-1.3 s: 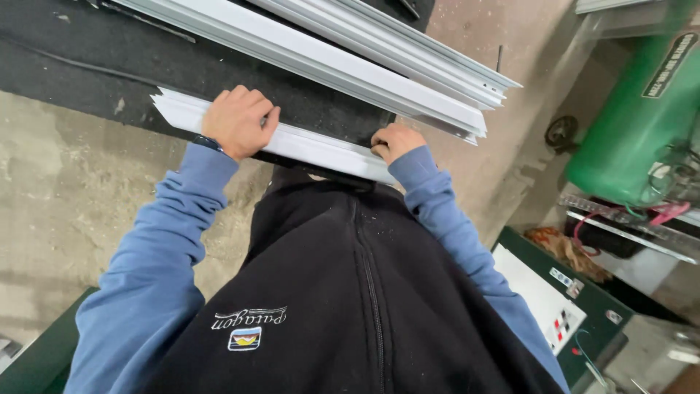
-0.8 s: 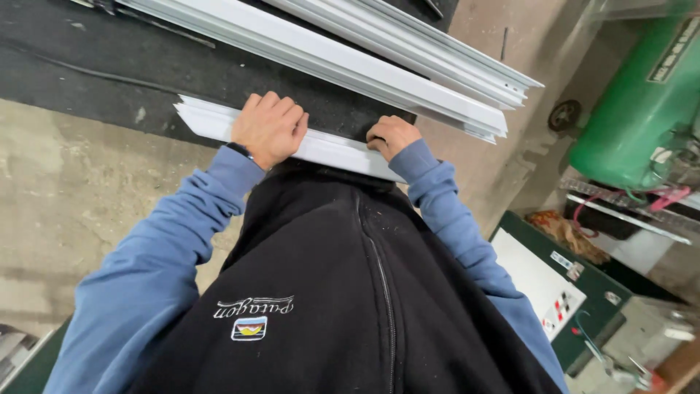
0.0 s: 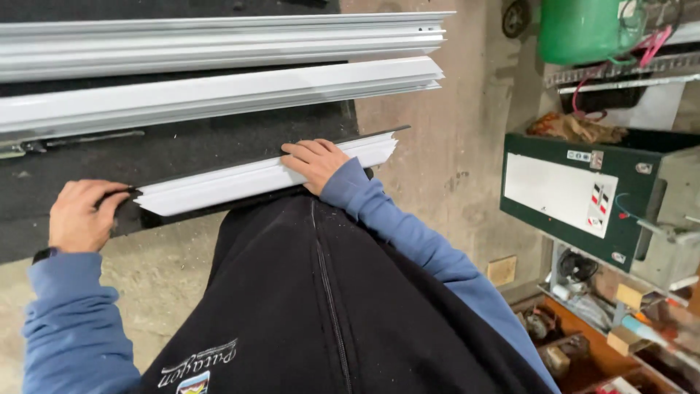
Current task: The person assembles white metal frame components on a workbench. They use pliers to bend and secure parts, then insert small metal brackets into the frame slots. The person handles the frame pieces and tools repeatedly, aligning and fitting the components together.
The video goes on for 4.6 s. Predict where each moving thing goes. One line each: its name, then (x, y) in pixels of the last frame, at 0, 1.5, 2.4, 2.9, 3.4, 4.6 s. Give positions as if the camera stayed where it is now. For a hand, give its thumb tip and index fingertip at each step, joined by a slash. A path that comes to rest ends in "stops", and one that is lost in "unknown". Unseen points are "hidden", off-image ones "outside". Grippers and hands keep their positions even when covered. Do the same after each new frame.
short white metal frame profile: (268, 176) (302, 166) (290, 168) (254, 155) (243, 168) (205, 228)
dark metal pincer pliers: hidden hidden outside outside outside (284, 215)
black rubber gasket strip: (129, 192) (76, 203) (95, 193) (95, 193) (95, 193) hidden
left hand: (121, 191)/(121, 189) (229, 169)/(227, 167) (267, 169)/(261, 153) (238, 178)/(233, 145) (234, 191)/(238, 176) (256, 227)/(236, 225)
right hand: (306, 179)/(283, 155) (337, 144)/(335, 141) (327, 179)/(321, 153) (312, 160)/(308, 140) outside (312, 204)/(278, 205)

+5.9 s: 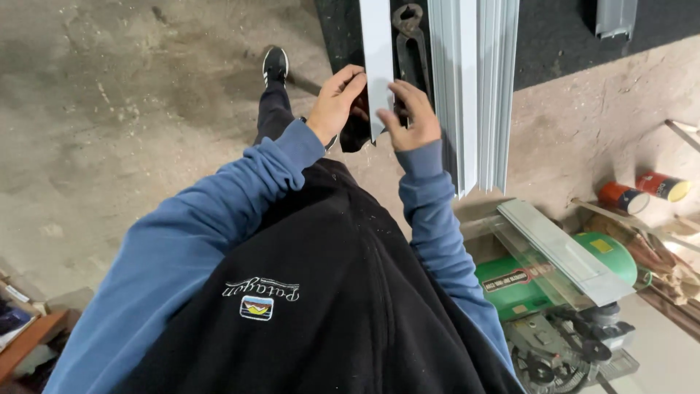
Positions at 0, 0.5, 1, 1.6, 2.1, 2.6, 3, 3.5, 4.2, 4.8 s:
short white metal frame profile: (377, 46) (386, 46) (382, 26) (382, 17) (383, 22) (378, 30) (373, 27) (371, 18) outside (348, 43)
dark metal pincer pliers: (411, 46) (411, 46) (418, 31) (423, 30) (419, 153) (395, 149) (395, 146) (395, 144) (409, 169) (435, 173)
left hand: (361, 76)/(371, 77) (372, 73)/(380, 73) (372, 78)/(379, 76) (377, 98)/(376, 68) (378, 101)/(374, 66) (376, 104)/(373, 69) (374, 103)/(371, 69) (378, 102)/(371, 74) (366, 83)/(360, 57) outside
right hand: (388, 104)/(399, 77) (387, 97)/(401, 75) (411, 70)/(421, 52) (421, 79)/(445, 25) (412, 162)/(416, 139) (392, 156)/(392, 132) (391, 153)/(392, 131) (389, 152)/(395, 139) (405, 173)/(409, 167) (423, 180)/(419, 168)

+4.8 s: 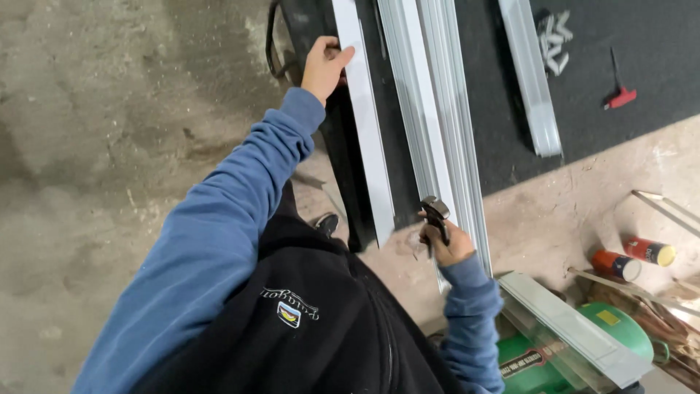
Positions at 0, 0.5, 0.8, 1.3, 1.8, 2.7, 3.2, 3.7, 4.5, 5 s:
short white metal frame profile: (365, 120) (353, 209) (332, 217) (329, 204) (322, 201) (320, 192) (327, 207) (347, 215) (354, 187) (350, 216)
dark metal pincer pliers: (437, 221) (376, 130) (358, 118) (363, 107) (350, 105) (341, 100) (392, 67) (477, 152) (460, 172) (460, 172)
black rubber gasket strip: hidden hidden (219, 55) (219, 55) (219, 55) (219, 55) (280, 54) (420, 78) (429, 60) (419, 38)
left hand: (351, 53)/(345, 47) (333, 140)/(328, 124) (332, 170)/(316, 119) (336, 166)/(327, 110) (323, 163)/(311, 105) (321, 155)/(305, 97) (320, 163)/(313, 125) (324, 151)/(316, 133) (335, 131)/(329, 114) outside
right hand: (429, 226)/(424, 218) (399, 123)/(371, 106) (378, 100)/(345, 96) (379, 97)/(351, 99) (369, 90)/(336, 97) (355, 102)/(340, 87) (418, 66)/(414, 52) (469, 158)/(471, 159) (354, 219)/(383, 196) (354, 227)/(363, 212)

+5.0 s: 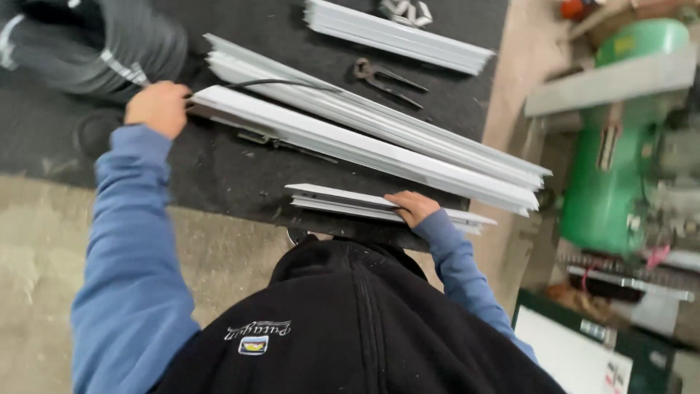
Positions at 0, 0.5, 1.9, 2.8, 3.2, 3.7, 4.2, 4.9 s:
short white metal frame profile: (385, 208) (385, 204) (385, 207) (402, 211) (405, 211) (371, 228) (299, 209) (299, 209)
black rubber gasket strip: (257, 82) hidden (123, 162) stops
screwdriver with a pale handle: (280, 144) (280, 144) (280, 144) (245, 146) (182, 113) (46, 98) stops
left hand: (178, 96)/(179, 89) (131, 106)/(121, 100) (267, 198)/(266, 183) (224, 146)/(238, 133) (256, 146)/(261, 135) (386, 156)/(395, 139) (393, 152)/(393, 136) unknown
right hand: (397, 209)/(387, 195) (393, 219)/(398, 191) (409, 227)/(410, 208) (413, 232)/(427, 211) (413, 233)/(427, 220) (387, 249)/(398, 241) (444, 266)/(460, 261) (430, 333)/(437, 330)

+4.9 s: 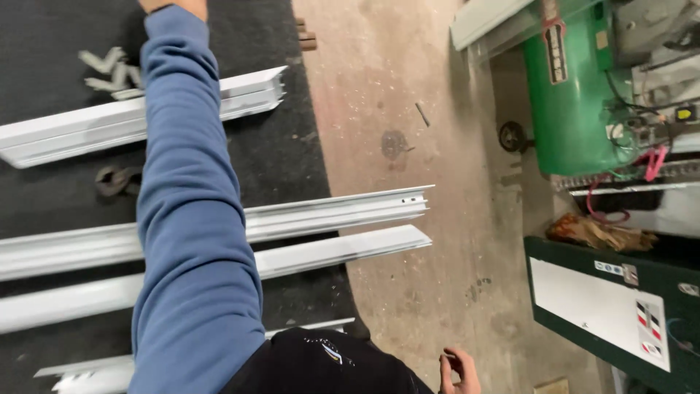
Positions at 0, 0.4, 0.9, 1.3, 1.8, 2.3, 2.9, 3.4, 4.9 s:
short white metal frame profile: (120, 374) (120, 374) (120, 374) (120, 374) (120, 374) (120, 374) (120, 374) (120, 374) (174, 346)
red T-handle hex key: hidden hidden (327, 283) outside outside outside outside outside (324, 331)
small metal corner bracket: hidden hidden (295, 252) (166, 374) outside outside outside outside (314, 318)
right hand: (444, 357)/(450, 350) (453, 363)/(458, 356) (338, 294)/(337, 251) outside outside outside outside outside (314, 316)/(304, 319)

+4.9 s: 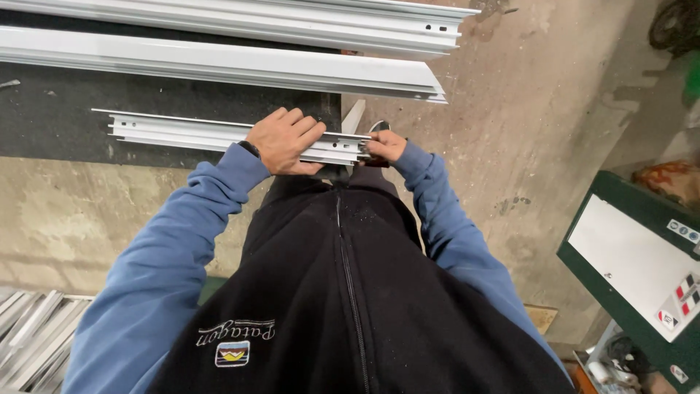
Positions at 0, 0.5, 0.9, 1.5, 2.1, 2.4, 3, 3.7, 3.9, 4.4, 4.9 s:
short white metal frame profile: (232, 135) (235, 134) (232, 134) (228, 141) (221, 142) (217, 134) outside (160, 77) (166, 75) (187, 110) (187, 110)
red T-handle hex key: (374, 161) (376, 158) (377, 158) (377, 160) (375, 154) (399, 185) (302, 195) (290, 61) (293, 69) (321, 151) (328, 154)
small metal corner bracket: (366, 147) (368, 146) (367, 145) (367, 152) (366, 149) (336, 155) (126, 193) (71, 59) (62, 63) hidden hidden
left hand: (320, 163)/(320, 125) (321, 162)/(320, 126) (320, 162)/(318, 126) (317, 167)/(315, 127) (316, 164)/(313, 126) (277, 162)/(267, 108) (40, 104)/outside (189, 110)/(209, 111) outside outside outside
right hand: (367, 144)/(354, 147) (365, 149)/(364, 148) (365, 150)/(360, 148) (367, 139)/(365, 130) (364, 138)/(361, 131) (400, 158)/(396, 158) (289, 171)/(277, 137) (288, 80)/(282, 46) (290, 81)/(283, 55) (327, 130)/(329, 113) (347, 138)/(343, 108)

